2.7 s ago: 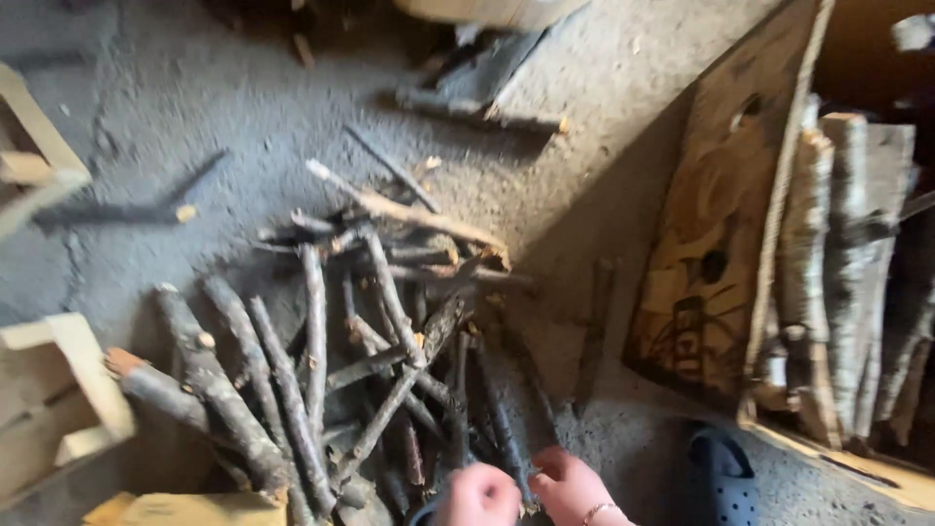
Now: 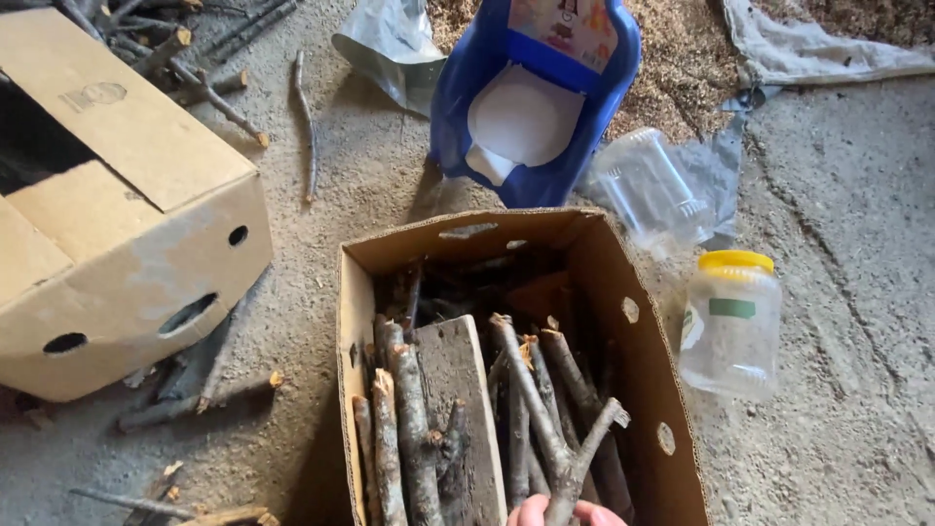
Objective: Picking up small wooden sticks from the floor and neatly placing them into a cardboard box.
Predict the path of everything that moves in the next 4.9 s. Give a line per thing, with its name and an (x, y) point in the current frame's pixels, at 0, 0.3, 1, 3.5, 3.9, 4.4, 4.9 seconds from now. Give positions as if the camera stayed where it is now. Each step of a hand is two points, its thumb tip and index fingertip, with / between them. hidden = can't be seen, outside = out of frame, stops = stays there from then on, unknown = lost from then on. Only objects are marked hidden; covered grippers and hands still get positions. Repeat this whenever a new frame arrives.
Y-shaped forked stick: hidden (568, 457) (534, 485) stops
thin long gray stick: outside outside outside (469, 489) (432, 514) stops

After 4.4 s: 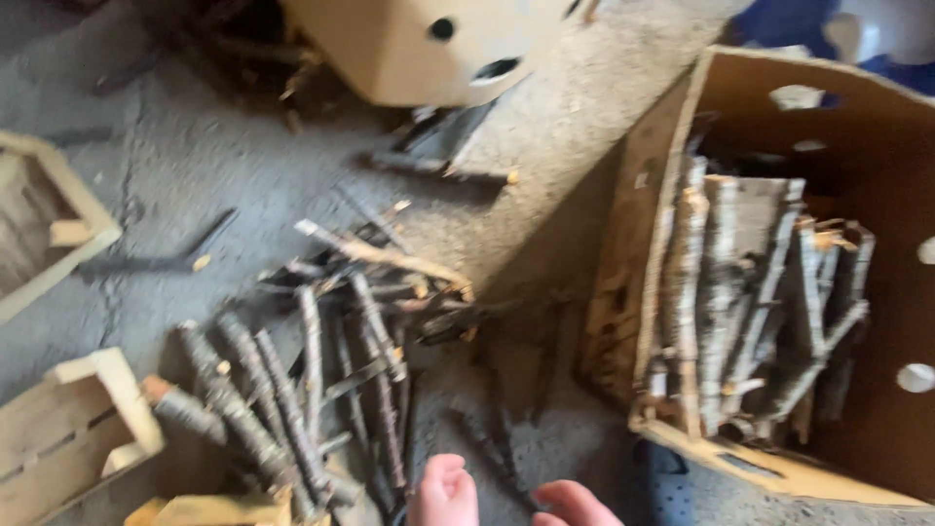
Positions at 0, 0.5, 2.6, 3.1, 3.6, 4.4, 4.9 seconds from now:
thick knobby stick: (234, 409) (234, 409) (788, 251) (786, 293) stops
slim smooth gray stick: (292, 413) (292, 413) (292, 413) (292, 413) (292, 413) (287, 402) (318, 409)
curved speckled stick: (257, 377) (257, 377) (257, 377) (257, 377) (257, 377) (265, 380) (292, 385)
left hand: (461, 478)/(461, 462) (284, 464)/(263, 446) unknown
right hand: (533, 516)/(532, 502) (369, 487)/(372, 465) (770, 352)/(794, 346) (778, 370)/(810, 336) (521, 479)/(510, 464) (334, 479)/(346, 460) (376, 483)/(370, 479)

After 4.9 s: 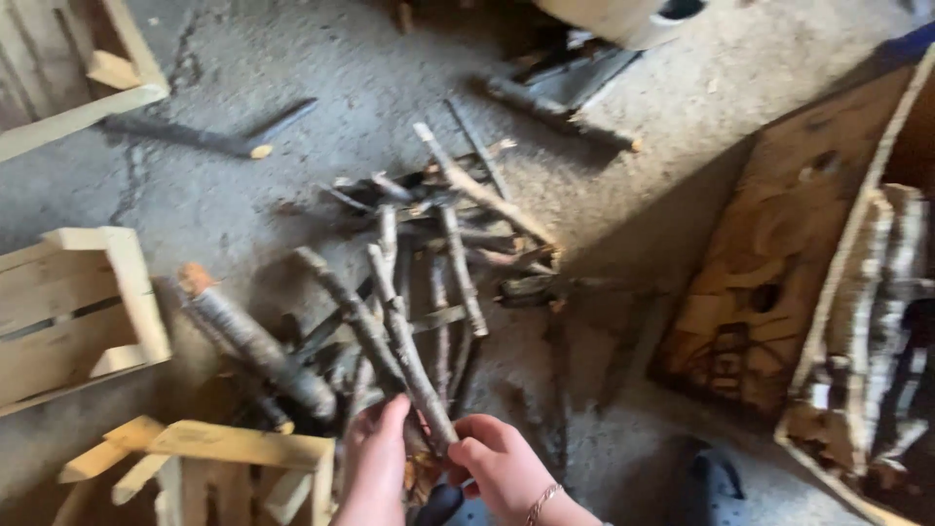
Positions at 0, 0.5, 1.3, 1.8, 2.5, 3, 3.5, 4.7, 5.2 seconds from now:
slim smooth gray stick: (409, 354) (620, 341) outside outside stops
curved speckled stick: (358, 321) (363, 349) (363, 349) (363, 349) (363, 349) (365, 342) (448, 325) outside outside
left hand: (402, 398)/(418, 419) (579, 375)/(562, 359) (903, 424)/(882, 396) (758, 420)/(760, 396) (444, 414)/(417, 402) (441, 407)/(418, 411) (516, 430)/(503, 436) outside/(896, 377) (928, 431)/(915, 410)
right hand: (455, 454)/(443, 448) (627, 474)/(597, 459) (903, 407)/(886, 396) (875, 460)/(908, 411) (483, 412)/(486, 375) (463, 438)/(467, 450) (525, 466)/(519, 449) (887, 458)/(868, 432) outside

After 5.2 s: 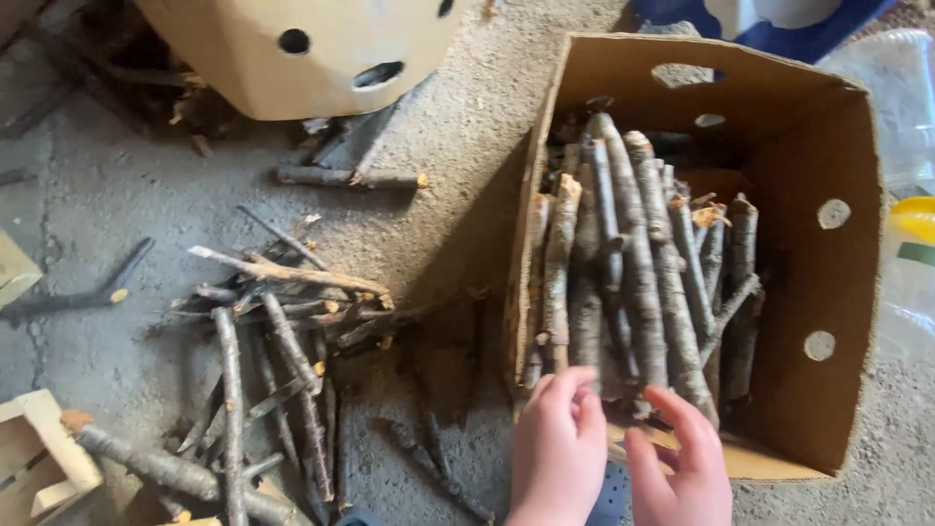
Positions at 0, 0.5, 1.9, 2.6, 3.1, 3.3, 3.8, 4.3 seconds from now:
short rough gray stick: (428, 468) (428, 468) (407, 422) (419, 419) (391, 439) (416, 428) (609, 299) (632, 284)
dark brown knotted stick: (431, 424) (431, 424) (424, 407) (423, 406) (408, 420) (439, 404) (710, 329) (710, 307)
left hand: (588, 396)/(595, 375) (370, 484)/(384, 463) (412, 434)/(419, 423) (423, 418)/(410, 418) (417, 458)/(420, 454) (443, 453)/(445, 438) (618, 355)/(616, 338) (619, 330)/(594, 293)
right hand: (636, 436)/(647, 390) (421, 488)/(418, 461) (444, 470)/(440, 466) (442, 446)/(442, 434) (429, 483)/(432, 462) (457, 491)/(458, 473) (697, 398)/(694, 372) (706, 349)/(709, 333)

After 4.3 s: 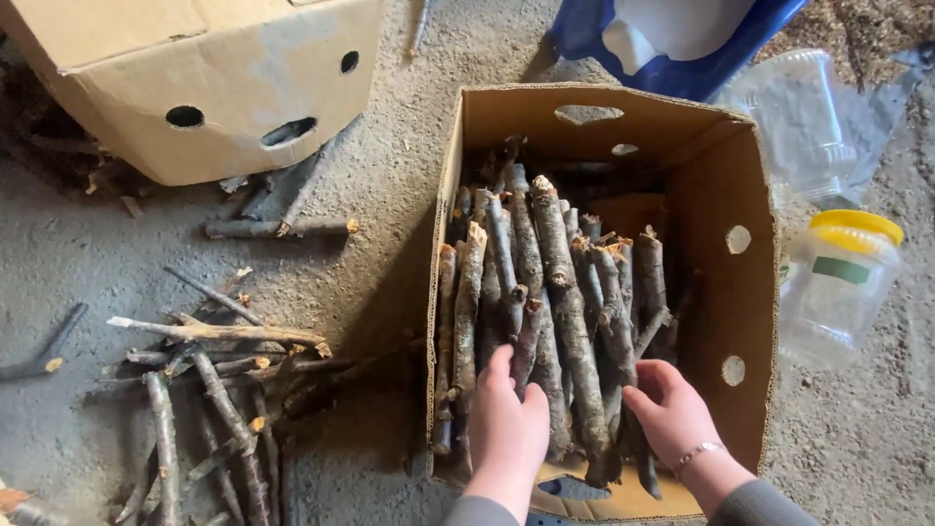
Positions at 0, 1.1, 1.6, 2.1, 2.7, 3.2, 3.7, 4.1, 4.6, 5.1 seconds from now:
short rough gray stick: (527, 345) (499, 340) stops
dark brown knotted stick: (621, 351) (591, 303) stops
club-shaped rough stick: (329, 386) (329, 386) (329, 386) (331, 365) (309, 340) (467, 300) (465, 327) stops
long pale bent stick: (165, 456) (165, 456) (165, 456) (165, 456) (165, 456) (165, 456) (165, 456) (165, 456) (165, 456) (193, 460)
left hand: (524, 387)/(506, 347) (306, 419)/(321, 403) (306, 415)/(320, 403) (351, 370)/(347, 374) (343, 389)/(343, 392) (480, 372)/(472, 350) (480, 405)/(490, 376) (351, 450)/(368, 424) (209, 507)/(189, 483) (228, 469)/(242, 468)
right hand: (625, 390)/(631, 371) (354, 405)/(352, 391) (384, 393)/(393, 374) (353, 380)/(360, 370) (344, 414)/(350, 398) (495, 403)/(507, 380) (512, 415)/(526, 375) (369, 435)/(366, 413) (263, 473)/(267, 468) (213, 474)/(236, 451)

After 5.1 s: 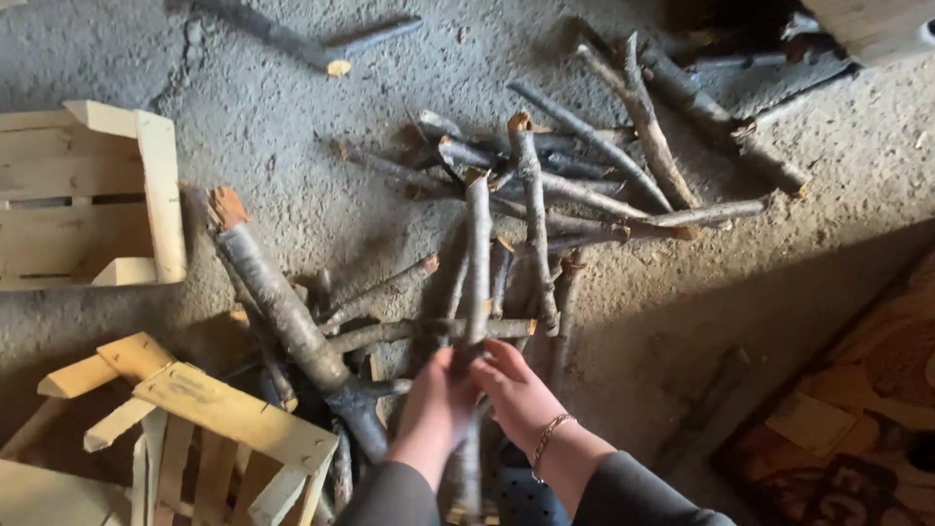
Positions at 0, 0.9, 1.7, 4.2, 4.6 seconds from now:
long pale bent stick: (473, 336) outside outside hidden hidden
left hand: (482, 365)/(476, 366) outside/(901, 524) outside outside (279, 396)/(280, 391)
right hand: (476, 364)/(479, 341) (902, 517)/(876, 491) outside (505, 442)/(504, 422) (499, 408)/(522, 369)

